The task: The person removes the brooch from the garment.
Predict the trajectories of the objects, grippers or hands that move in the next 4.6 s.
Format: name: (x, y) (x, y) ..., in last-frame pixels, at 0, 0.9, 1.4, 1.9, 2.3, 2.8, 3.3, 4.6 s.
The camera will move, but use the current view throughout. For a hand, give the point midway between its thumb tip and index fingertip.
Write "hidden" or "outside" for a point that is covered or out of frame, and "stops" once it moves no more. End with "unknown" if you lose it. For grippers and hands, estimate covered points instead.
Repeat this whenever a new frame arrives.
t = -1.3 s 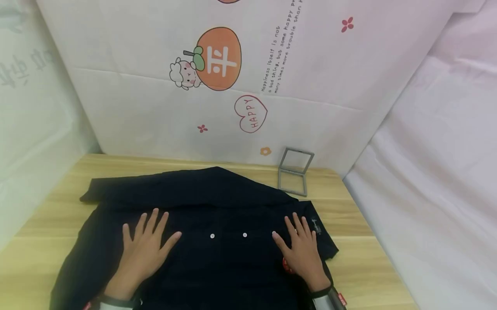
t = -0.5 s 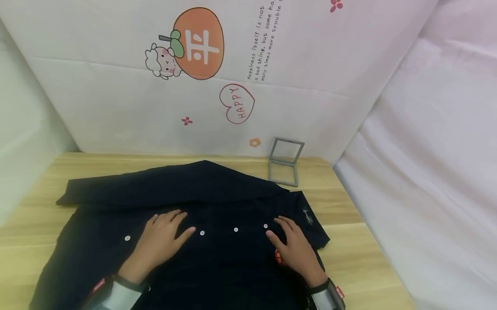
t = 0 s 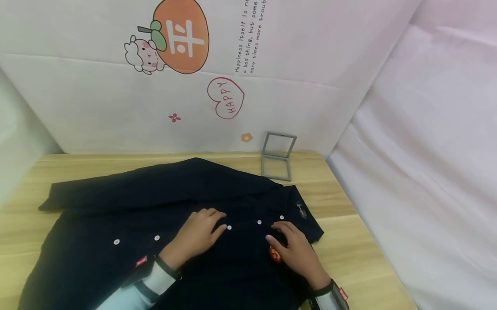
left hand: (231, 222) (277, 242) (279, 252) (278, 251) (278, 251) (274, 248) (272, 242) (273, 246)
right hand: (273, 232) (279, 244) (279, 248) (280, 250) stops

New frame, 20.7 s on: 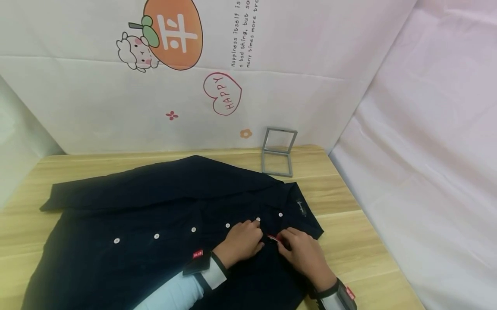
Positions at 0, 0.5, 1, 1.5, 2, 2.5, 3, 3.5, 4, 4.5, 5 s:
round red brooch with white back: (275, 239) (275, 238) (275, 239) (277, 239) (277, 239) (279, 240) (279, 240) (277, 239) (269, 229) (246, 223) (216, 217)
left hand: (265, 244) (265, 245) (265, 245) (265, 246) (264, 246) (264, 246) (265, 246) (261, 243) (249, 238) (231, 228) (214, 216)
right hand: (283, 243) (283, 243) (284, 243) (285, 244) (286, 243) (288, 244) (289, 245) (286, 242) (279, 231) (255, 224) (226, 217)

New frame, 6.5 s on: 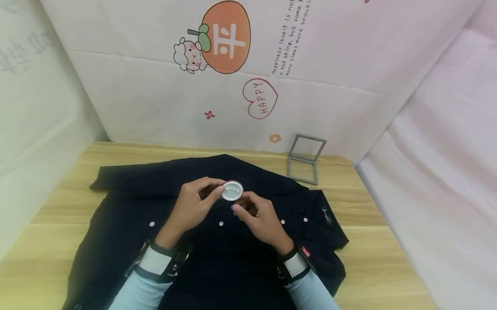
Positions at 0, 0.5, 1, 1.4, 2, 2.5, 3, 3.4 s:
right hand: (239, 204) (238, 193) (239, 187) stops

